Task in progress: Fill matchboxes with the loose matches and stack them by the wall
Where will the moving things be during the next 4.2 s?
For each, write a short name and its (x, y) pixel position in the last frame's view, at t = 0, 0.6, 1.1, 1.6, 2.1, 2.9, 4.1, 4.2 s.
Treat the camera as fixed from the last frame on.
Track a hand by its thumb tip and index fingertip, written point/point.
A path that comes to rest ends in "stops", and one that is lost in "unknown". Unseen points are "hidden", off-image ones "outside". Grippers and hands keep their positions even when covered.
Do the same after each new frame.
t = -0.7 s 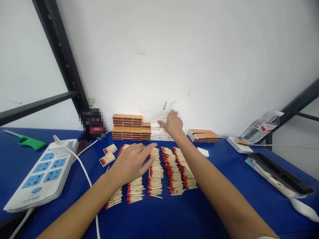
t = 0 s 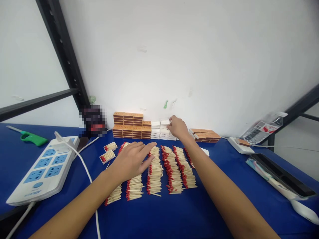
white matchbox tray: (206, 152) (206, 152) (206, 152) (206, 152) (196, 135) (174, 129) stops
left hand: (153, 156)/(156, 145) (153, 156)/(156, 145) (153, 156)/(156, 146) (152, 154)/(155, 148) (152, 154)/(155, 151) (151, 154)/(152, 154) (112, 161)/(112, 142) (113, 160)/(112, 141)
right hand: (169, 126)/(169, 121) (167, 125)/(167, 122) (167, 124)/(166, 124) (189, 142)/(190, 144) (192, 138)/(191, 133) (175, 124)/(175, 126) (144, 144)/(145, 148) (137, 149)/(138, 152)

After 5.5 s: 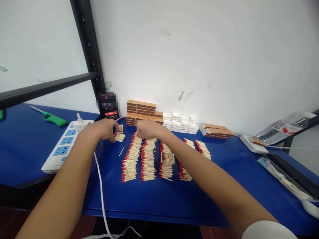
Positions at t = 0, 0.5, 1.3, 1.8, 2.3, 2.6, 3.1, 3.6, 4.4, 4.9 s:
white matchbox tray: (120, 137) (120, 137) (120, 137) (120, 137) (120, 137) (120, 137) (116, 138) (117, 140) (215, 164) (220, 172)
left hand: (112, 142)/(116, 134) (113, 142)/(115, 133) (127, 131)/(119, 123) (121, 130)/(120, 121) (121, 130)/(120, 121) (120, 131)/(120, 121) (117, 128)/(117, 120) (115, 127)/(116, 116) (119, 130)/(119, 119) (120, 129)/(119, 118)
right hand: (139, 135)/(140, 136) (114, 152)/(119, 147) (140, 138)/(141, 140) (132, 135)/(138, 132) (135, 140)/(137, 137) (139, 140)/(141, 139) (118, 144)/(119, 137) (120, 142)/(118, 136) (215, 167)/(207, 161) (212, 163)/(206, 163)

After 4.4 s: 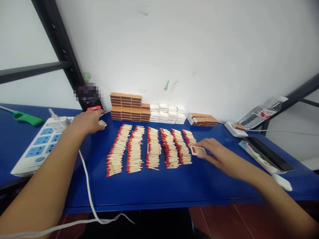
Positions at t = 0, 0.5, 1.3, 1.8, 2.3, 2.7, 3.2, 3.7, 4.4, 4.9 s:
white matchbox tray: (198, 151) (202, 158) (199, 152) (197, 147) (195, 144) (196, 144) (194, 145) (198, 145) (207, 142) (216, 140)
white matchbox tray: (102, 123) (104, 123) (104, 123) (105, 124) (104, 124) (104, 124) (104, 123) (105, 123) (107, 122) (140, 134)
left hand: (103, 126)/(104, 114) (105, 125)/(104, 114) (105, 125)/(105, 114) (106, 125)/(105, 115) (106, 126)/(105, 115) (106, 126)/(105, 116) (106, 125)/(105, 116) (106, 125)/(105, 116) (109, 123)/(107, 113) (141, 138)/(147, 120)
right hand: (199, 153)/(192, 149) (196, 151)/(192, 151) (200, 157)/(192, 151) (199, 151)/(192, 148) (199, 145)/(195, 142) (199, 146)/(195, 140) (197, 150)/(190, 142) (200, 150)/(194, 142) (199, 155)/(197, 146) (194, 154)/(190, 149)

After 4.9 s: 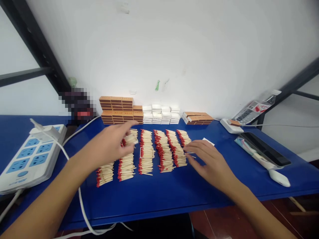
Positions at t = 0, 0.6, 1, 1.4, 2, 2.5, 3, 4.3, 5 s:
white matchbox tray: (130, 139) (156, 172) (200, 164) (194, 155) (193, 152) (197, 149) (210, 149) stops
white matchbox tray: hidden hidden hidden hidden hidden hidden hidden (174, 167) (196, 158)
left hand: (131, 144)/(137, 124) (162, 182)/(167, 148) (157, 154)/(155, 133) (152, 145)/(149, 130) (150, 142)/(149, 131) (145, 138)/(145, 128) (143, 141)/(143, 131) (162, 168)/(157, 156) (151, 149)/(152, 141)
right hand: (188, 156)/(183, 151) (165, 176)/(156, 167) (202, 166)/(194, 160) (194, 157)/(188, 152) (198, 156)/(190, 145) (201, 154)/(196, 145) (203, 161)/(201, 154) (183, 170)/(172, 163) (198, 160)/(195, 152)

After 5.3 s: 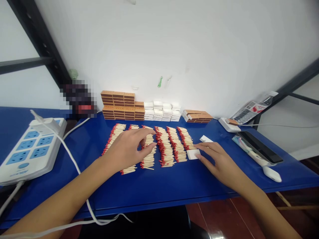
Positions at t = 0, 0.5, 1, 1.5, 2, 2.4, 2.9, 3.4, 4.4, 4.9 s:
white matchbox tray: (211, 145) (211, 145) (211, 145) (211, 145) (211, 145) (211, 145) (223, 146) (229, 162) (218, 151) (171, 100)
white matchbox tray: (193, 154) (196, 154) (202, 154) (199, 167) (219, 157) (215, 159) (215, 159) (215, 159) (214, 158) (170, 106)
left hand: (153, 143)/(155, 135) (152, 142)/(154, 134) (151, 141)/(154, 134) (150, 140)/(154, 135) (150, 140)/(154, 135) (151, 141)/(154, 136) (150, 140)/(153, 136) (152, 140)/(153, 137) (150, 140)/(152, 140) (148, 139)/(150, 140)
right hand: (198, 156)/(193, 147) (198, 158)/(194, 149) (204, 161)/(200, 151) (202, 173)/(196, 162) (218, 159)/(216, 152) (214, 149)/(216, 143) (220, 147)/(222, 145) (222, 157)/(226, 163) (215, 153)/(219, 157) (171, 102)/(170, 103)

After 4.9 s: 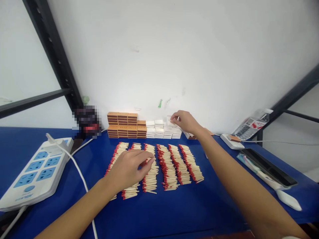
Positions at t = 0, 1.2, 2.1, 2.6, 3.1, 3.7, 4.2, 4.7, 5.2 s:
white matchbox tray: (172, 119) (168, 123) (167, 123) (167, 122) (167, 122) (167, 122) (167, 122) (165, 123) (159, 122)
right hand: (172, 121)/(172, 122) (170, 124)/(170, 125) (171, 128)/(170, 130) (171, 128)/(171, 130) (173, 123)/(171, 124) (173, 121)/(172, 123) (173, 121)/(171, 124) (163, 123)/(162, 124) (160, 122)/(160, 125)

